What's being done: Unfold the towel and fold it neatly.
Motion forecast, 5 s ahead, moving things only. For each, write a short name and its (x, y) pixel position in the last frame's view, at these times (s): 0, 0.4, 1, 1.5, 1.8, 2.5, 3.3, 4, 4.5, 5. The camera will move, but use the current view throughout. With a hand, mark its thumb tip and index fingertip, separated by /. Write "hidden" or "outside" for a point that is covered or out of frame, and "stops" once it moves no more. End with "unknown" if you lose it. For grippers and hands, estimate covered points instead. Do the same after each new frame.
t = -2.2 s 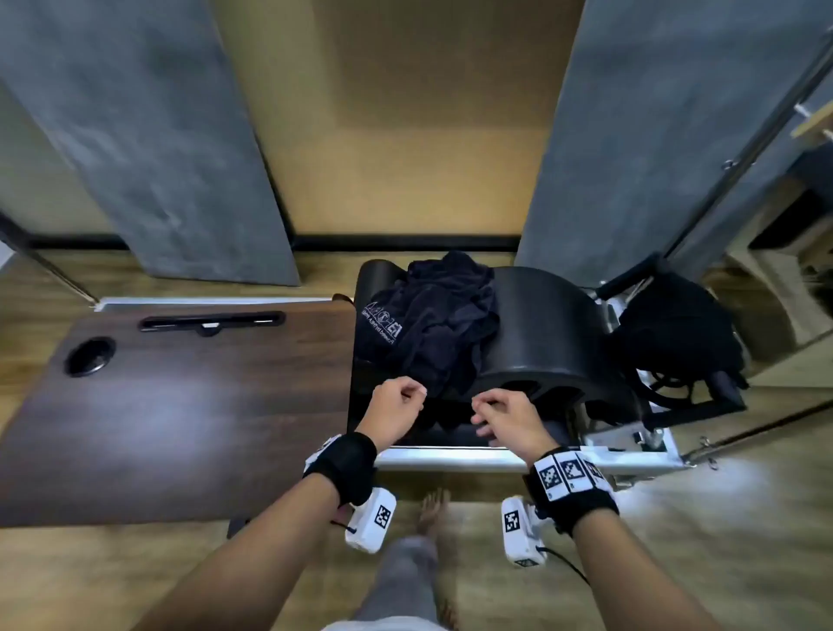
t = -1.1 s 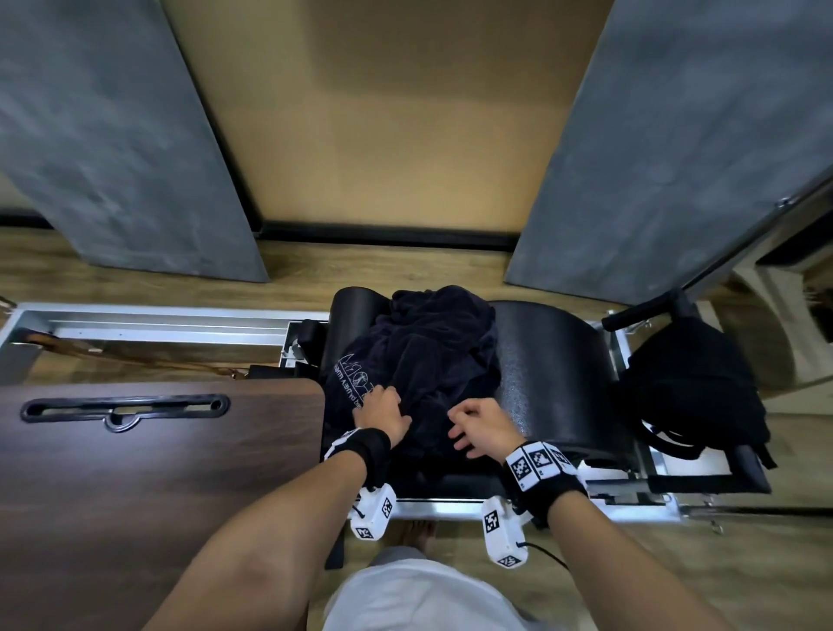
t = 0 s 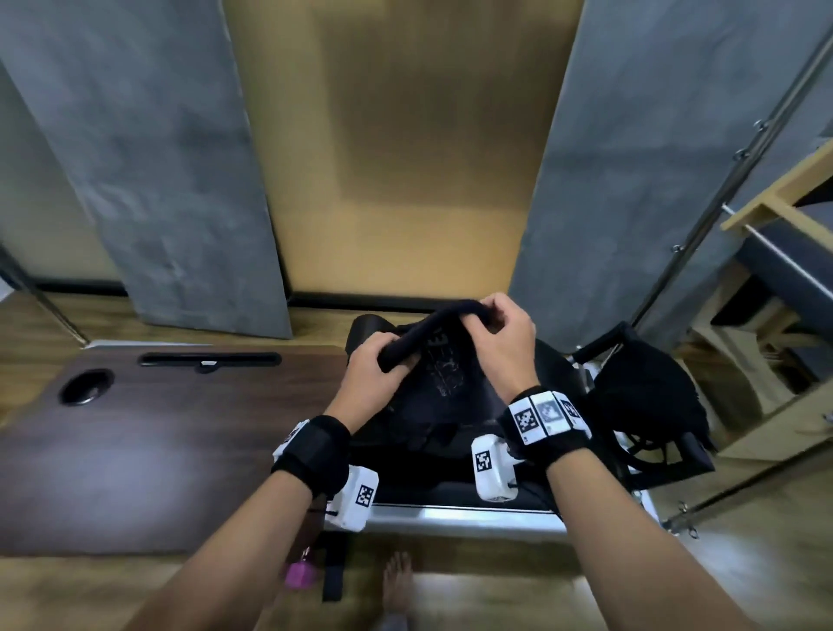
dark navy towel with white logo: (436, 371) (398, 441) outside outside outside (153, 471) (191, 445) (158, 469) (148, 465) (177, 455)
left hand: (414, 356)/(408, 353) (394, 385)/(398, 376) (124, 587)/(111, 574) outside outside (65, 376)/(72, 380) (142, 372)/(146, 361) (93, 532)/(73, 527) (116, 426)/(106, 430) (135, 447)/(114, 453)
right hand: (465, 313)/(479, 326) (414, 413)/(397, 369) (267, 469)/(260, 461) (202, 538)/(263, 551) (194, 528)/(199, 551) (278, 377)/(273, 385) (290, 367)/(306, 359) (257, 529)/(266, 520) (246, 429)/(241, 434) (257, 446)/(269, 443)

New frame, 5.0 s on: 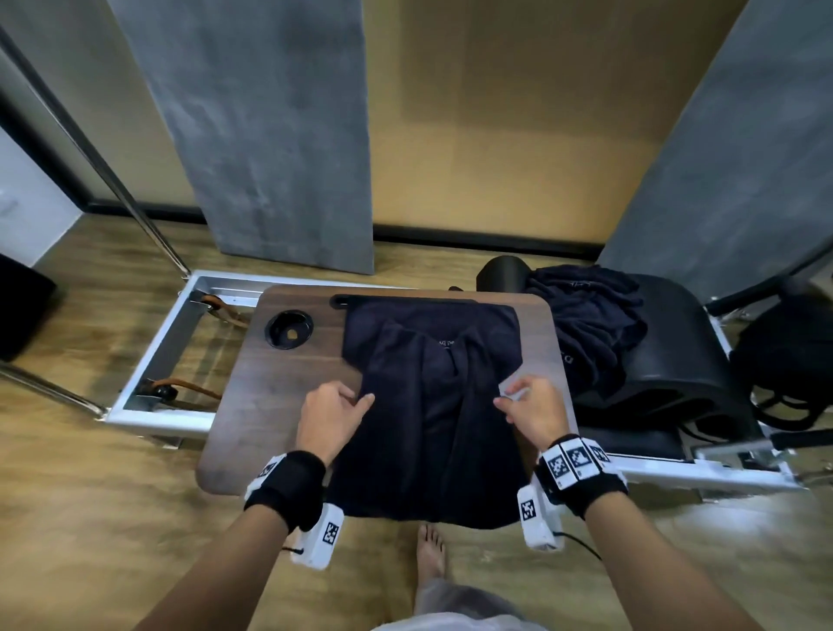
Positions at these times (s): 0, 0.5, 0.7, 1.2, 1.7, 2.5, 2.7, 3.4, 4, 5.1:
dark navy towel with white logo: (429, 410) (430, 415) (433, 414) (427, 404) (427, 407) (438, 356) (436, 350) (436, 351) (433, 338) (430, 338)
left hand: (372, 397)/(354, 403) (342, 392)/(334, 379) (362, 417)/(355, 408) (388, 514)/(369, 445) (353, 471)/(361, 470) (355, 304)/(355, 304) (363, 301)/(356, 302) (365, 313)/(352, 300) (335, 291)/(310, 289) (260, 257)/(266, 264)
right hand: (496, 402)/(508, 399) (519, 403)/(528, 387) (512, 437)/(510, 428) (495, 481)/(494, 448) (489, 499)/(485, 469) (522, 313)/(523, 309) (511, 302)/(512, 303) (511, 307)/(514, 304) (553, 308)/(548, 307) (611, 295)/(614, 302)

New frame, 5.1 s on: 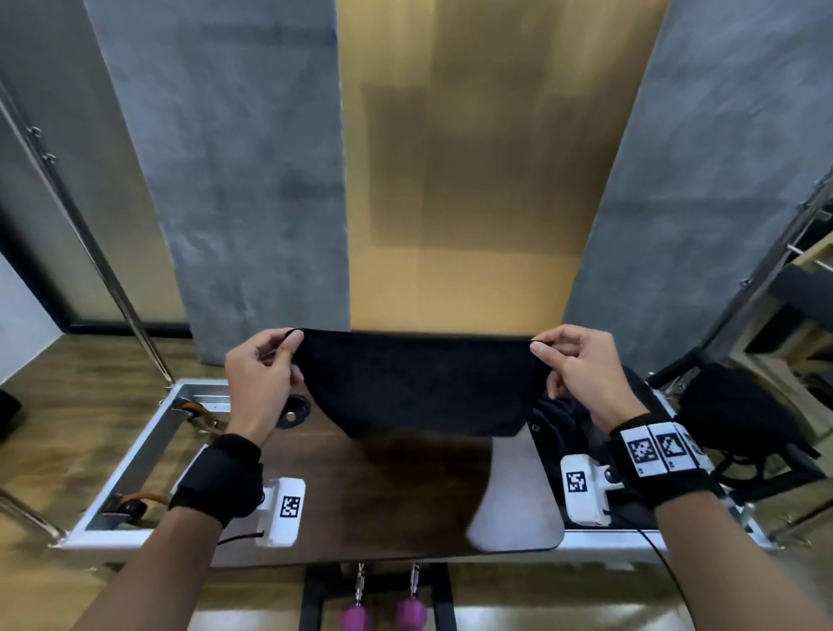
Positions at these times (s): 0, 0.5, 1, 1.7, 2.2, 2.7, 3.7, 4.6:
dark navy towel with white logo: (419, 384) (417, 428) (422, 372) (434, 452) (438, 453) (420, 449) (409, 458) (412, 452)
left hand: (295, 334)/(300, 338) (307, 331)/(312, 336) (315, 377)/(320, 377) (351, 402)/(353, 409) (425, 430)/(419, 440) (408, 452)/(406, 428) (371, 523)/(377, 526) (382, 502)/(378, 513)
right hand: (536, 345)/(539, 349) (529, 340)/(528, 344) (534, 381)/(531, 382) (512, 414)/(514, 417) (490, 427)/(482, 425) (456, 503)/(440, 493) (432, 550)/(441, 523) (455, 500)/(446, 492)

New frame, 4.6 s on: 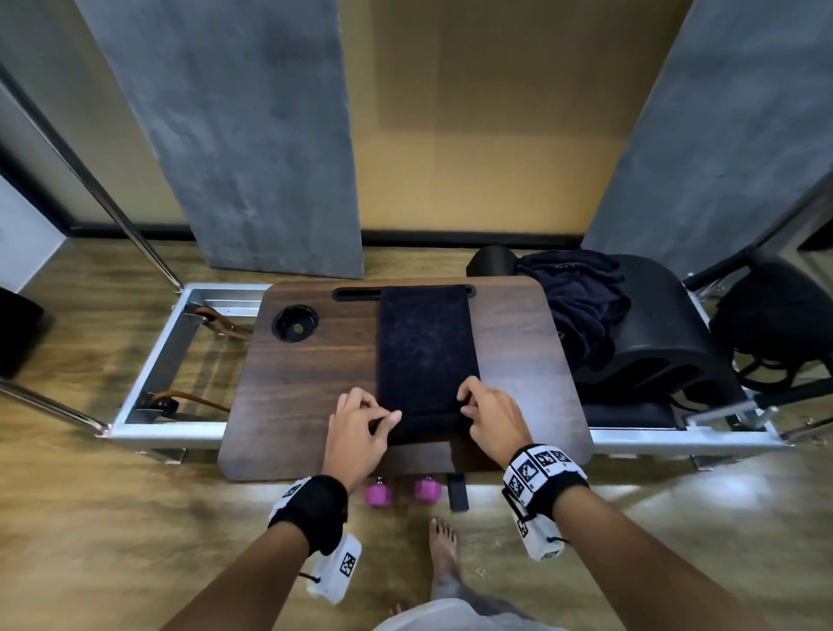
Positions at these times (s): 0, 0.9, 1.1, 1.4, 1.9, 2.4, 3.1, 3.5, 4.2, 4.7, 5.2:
dark navy towel with white logo: (428, 364) (429, 355) (430, 354) (428, 350) (427, 345) (426, 342) (425, 328) (426, 322) (346, 314) (322, 315) (323, 318)
left hand: (397, 415)/(393, 424) (424, 409)/(408, 397) (409, 385)/(402, 386) (407, 366)/(400, 371) (400, 363)/(397, 349) (388, 326)/(382, 332) (388, 295)/(374, 324) (402, 291)/(384, 306) (313, 283)/(290, 290) (272, 277)/(279, 295) (283, 287)/(280, 301)
right hand: (474, 412)/(465, 405) (464, 398)/(447, 387) (459, 388)/(454, 379) (452, 392)/(448, 374) (454, 351)/(462, 343) (462, 336)/(464, 326) (450, 313)/(458, 325) (451, 295)/(464, 313) (365, 284)/(376, 286) (344, 289)/(359, 295) (345, 292)/(359, 299)

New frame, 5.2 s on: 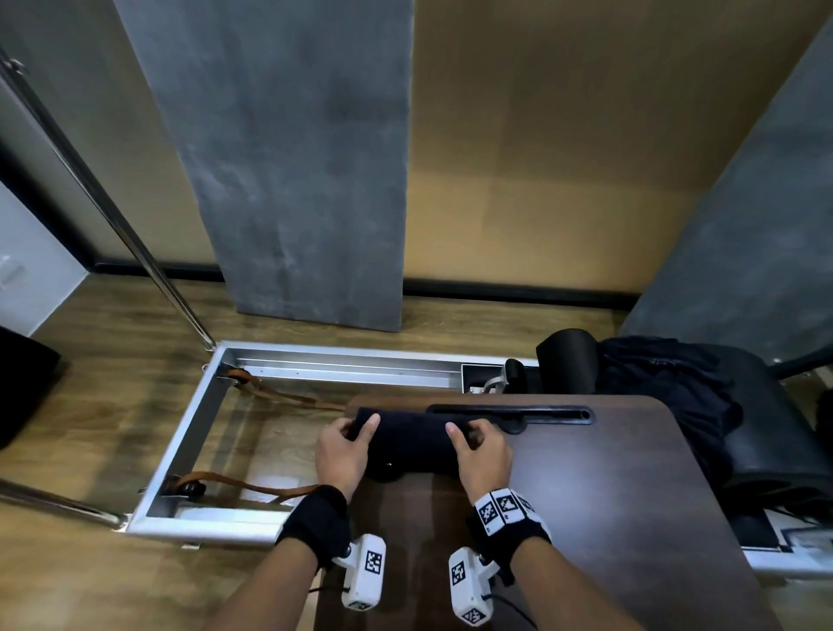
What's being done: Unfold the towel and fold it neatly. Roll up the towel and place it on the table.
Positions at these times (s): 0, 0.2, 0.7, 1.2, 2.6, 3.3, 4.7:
dark navy towel with white logo: (674, 388) (674, 388) (674, 388) (674, 388) (710, 400) outside outside
left hand: (375, 415)/(367, 426) (375, 416)/(363, 422) (370, 428)/(346, 422) (586, 469)/(582, 487) (796, 431)/(768, 393) outside outside
right hand: (452, 425)/(465, 430) (452, 424)/(466, 428) (468, 434)/(480, 430) (595, 463)/(586, 463) outside/(830, 359) outside outside

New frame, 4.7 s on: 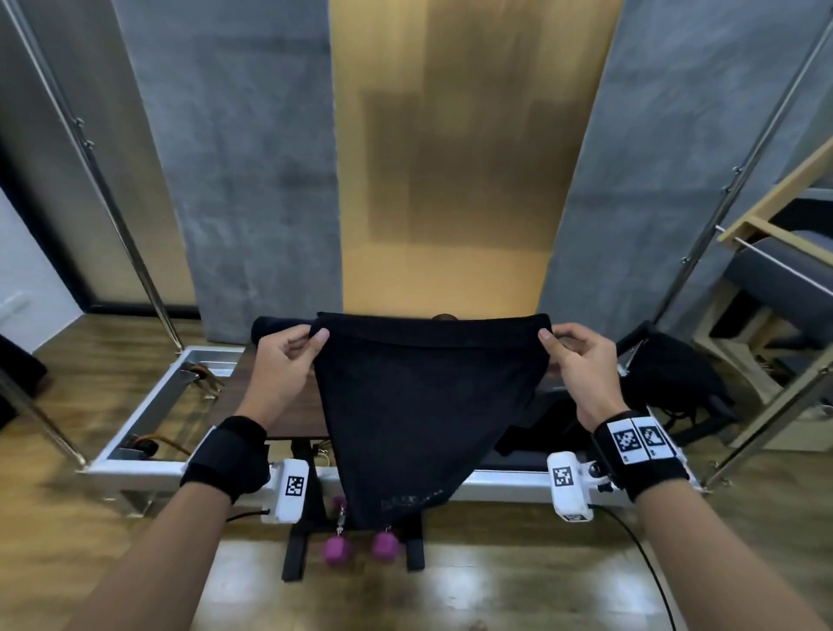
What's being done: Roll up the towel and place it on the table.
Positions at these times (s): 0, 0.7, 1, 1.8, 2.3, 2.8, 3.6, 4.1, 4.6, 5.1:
dark navy towel with white logo: (419, 406) (404, 400) (400, 369) (398, 373) (393, 378) (393, 383) (397, 377) (396, 374) (392, 370) (390, 366)
left hand: (324, 334)/(330, 344) (317, 312)/(320, 319) (329, 309)/(331, 312) (350, 323)/(347, 316) (354, 394)/(351, 398) (345, 409)/(341, 414) (363, 358)/(358, 352) (338, 367)/(338, 367) (363, 427)/(356, 412) (337, 404)/(339, 404)
right hand: (542, 332)/(542, 336) (496, 314)/(495, 322) (467, 308)/(467, 314) (450, 328)/(452, 320) (452, 403)/(452, 403) (458, 419)/(461, 420) (435, 353)/(436, 353) (447, 374)/(453, 375) (433, 416)/(433, 406) (422, 431)/(432, 411)

